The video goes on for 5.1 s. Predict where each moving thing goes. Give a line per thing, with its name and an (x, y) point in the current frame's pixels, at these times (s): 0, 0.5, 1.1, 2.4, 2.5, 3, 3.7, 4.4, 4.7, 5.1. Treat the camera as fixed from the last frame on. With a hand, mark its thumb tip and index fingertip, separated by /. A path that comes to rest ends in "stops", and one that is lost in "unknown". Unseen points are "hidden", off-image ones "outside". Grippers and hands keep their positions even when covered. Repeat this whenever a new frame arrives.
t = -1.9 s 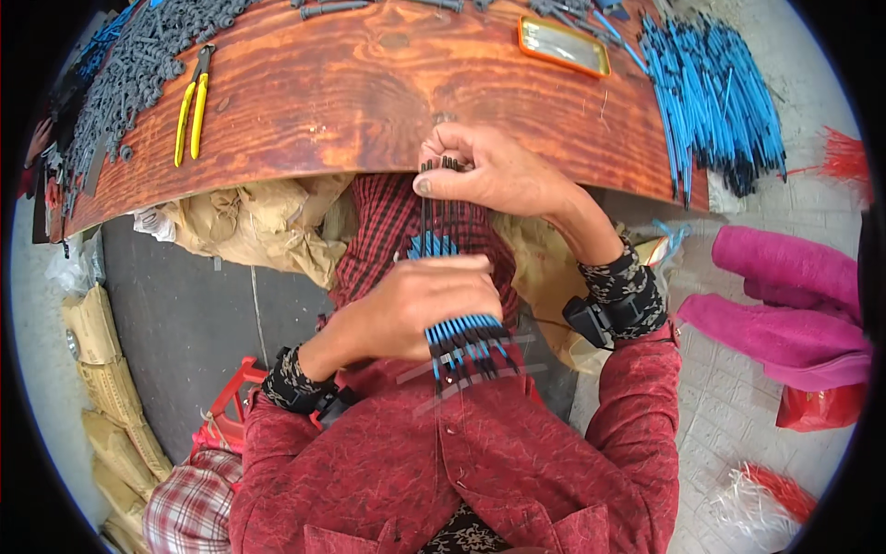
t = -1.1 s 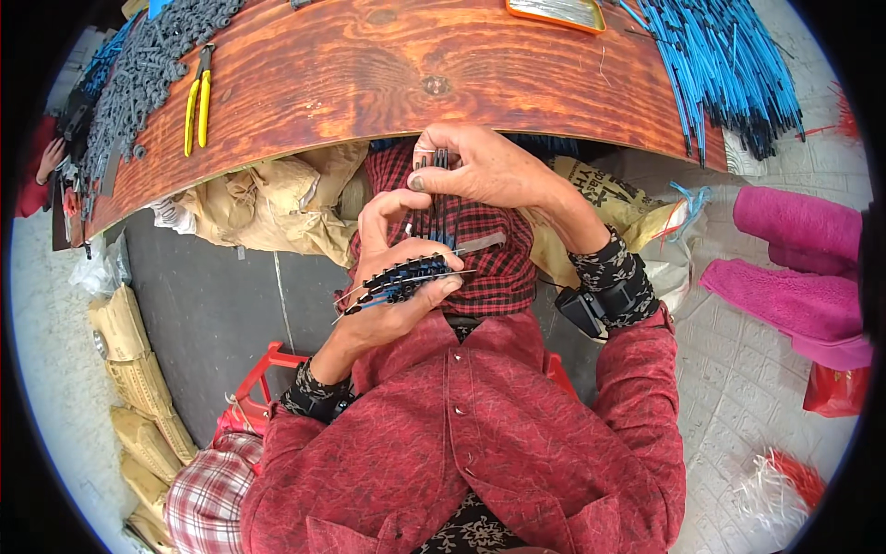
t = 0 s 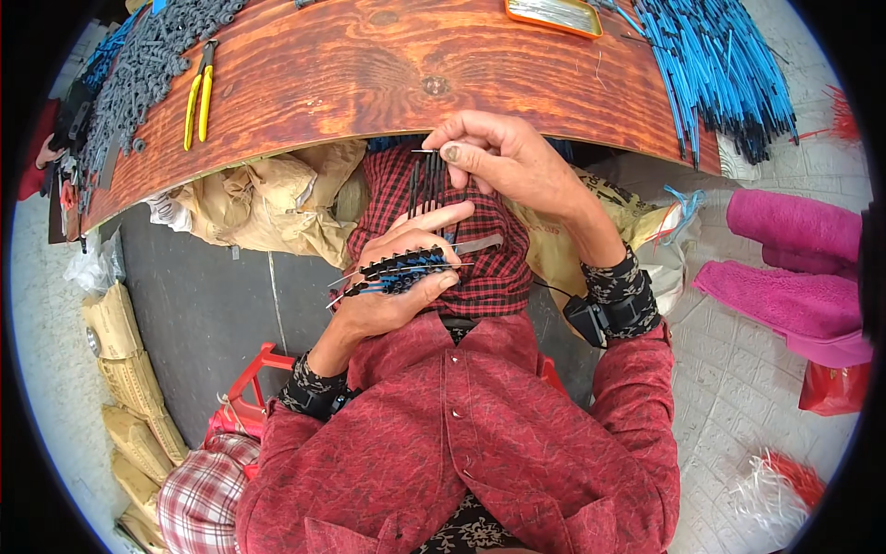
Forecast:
right hand: (446, 154)/(426, 149) (458, 154)/(433, 151) (441, 165)/(441, 157) (433, 163)/(433, 162) (431, 163)/(429, 162) (430, 159)/(423, 162) (431, 165)/(420, 166) (434, 167)/(431, 172) (431, 169)/(430, 173) (418, 161)/(414, 170)

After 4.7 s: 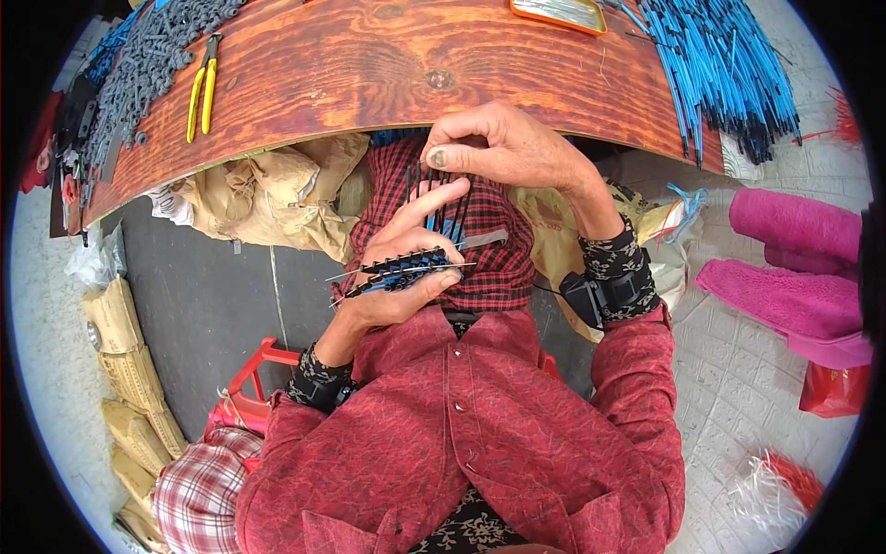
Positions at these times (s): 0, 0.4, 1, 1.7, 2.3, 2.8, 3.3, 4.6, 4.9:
bundle of blue and black umbrella ribs: (421, 248) (418, 245) (419, 246) (416, 246) (421, 259) (455, 258) (442, 244) (460, 256) (451, 251)
thin metal wire: hidden hidden (421, 169) (429, 162) (423, 172) (440, 170) (456, 168) (457, 178) (445, 174)
left hand: (460, 282)/(459, 258) (456, 278)/(448, 259) (453, 278)/(448, 260) (455, 278)/(452, 260) (461, 279)/(464, 261) (483, 298)/(492, 286) (482, 277)/(489, 262) (489, 294)/(491, 278) (485, 285)/(488, 269)
right hand: (434, 162)/(433, 166) (421, 153)/(417, 163) (421, 166)/(420, 164) (466, 150)/(451, 151) (452, 170)/(460, 170) (512, 214)/(408, 167) (496, 193)/(397, 139) (527, 183)/(442, 154) (504, 174)/(493, 166)

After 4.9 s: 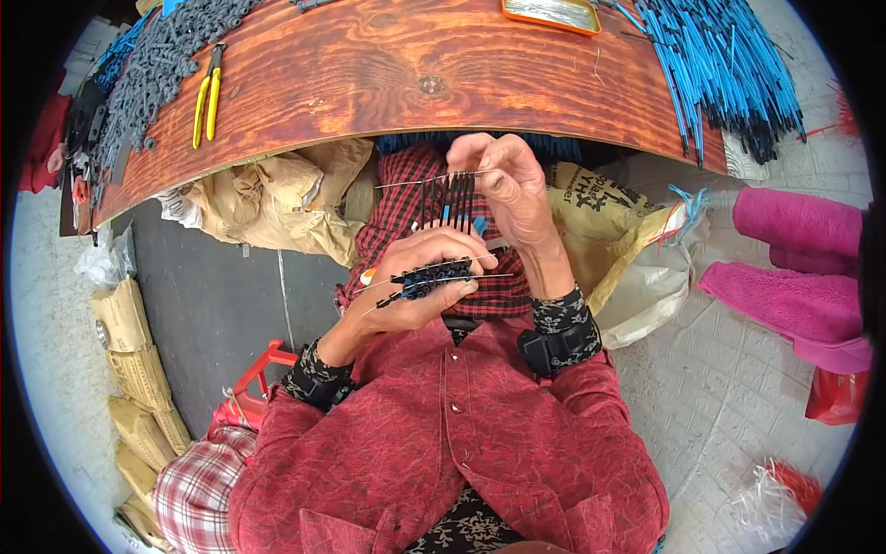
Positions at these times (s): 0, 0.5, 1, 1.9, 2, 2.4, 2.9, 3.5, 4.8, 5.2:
bundle of blue and black umbrella ribs: (439, 255) (442, 257) (448, 264) (507, 285) (501, 290) (492, 306) (441, 256) (382, 226) (411, 242) (411, 266)
thin metal wire: (432, 179) (437, 181) (444, 189) (559, 207) (551, 208) (510, 230) (444, 179) (370, 160) (408, 162) (422, 183)
left hand: (473, 288)/(476, 272) (477, 293)/(477, 275) (477, 300)/(478, 283) (519, 301)/(521, 279) (517, 304)/(517, 284) (502, 338)/(516, 325) (464, 298)/(470, 276) (413, 258)/(412, 237) (447, 281)/(443, 259) (452, 301)/(448, 284)
right hand: (490, 177)/(481, 170) (494, 175)/(494, 167) (500, 180)/(502, 174) (578, 218)/(580, 220) (578, 218)/(580, 221) (563, 232)/(569, 238) (499, 170)/(511, 178) (400, 167)/(409, 158) (448, 173)/(419, 152) (490, 141)/(377, 122)

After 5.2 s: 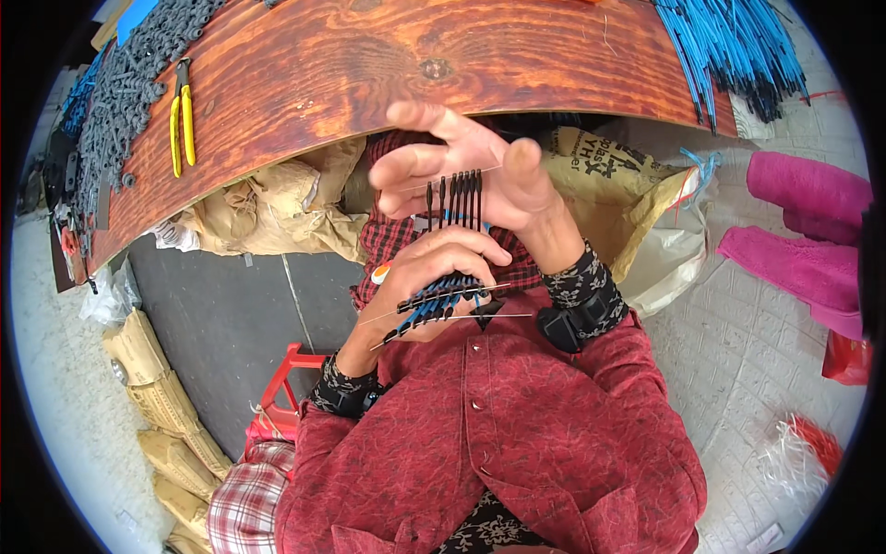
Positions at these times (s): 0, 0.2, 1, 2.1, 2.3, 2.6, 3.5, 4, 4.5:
bundle of blue and black umbrella ribs: (443, 270) (449, 278) (476, 281) (450, 340) (438, 356) (468, 396) (425, 328) (382, 276) (374, 249)
thin metal wire: (443, 179) (457, 178) (491, 198) (384, 294) (367, 310) (500, 333) hidden hidden hidden
left hand: (492, 301)/(486, 285) (494, 307)/(493, 286) (510, 319)/(498, 304) (491, 380)/(506, 359) (454, 405)/(485, 388) (486, 415)/(502, 402) (466, 306)/(461, 292) (417, 286)/(403, 267) (391, 232)/(382, 216)
right hand: (531, 135)/(387, 119) (558, 107)/(395, 86) (545, 214)/(414, 207) (425, 291)/(420, 298) (435, 283)/(423, 296) (441, 318)/(437, 329) (462, 290)/(433, 258) (398, 231)/(387, 218) (410, 222)/(386, 198)

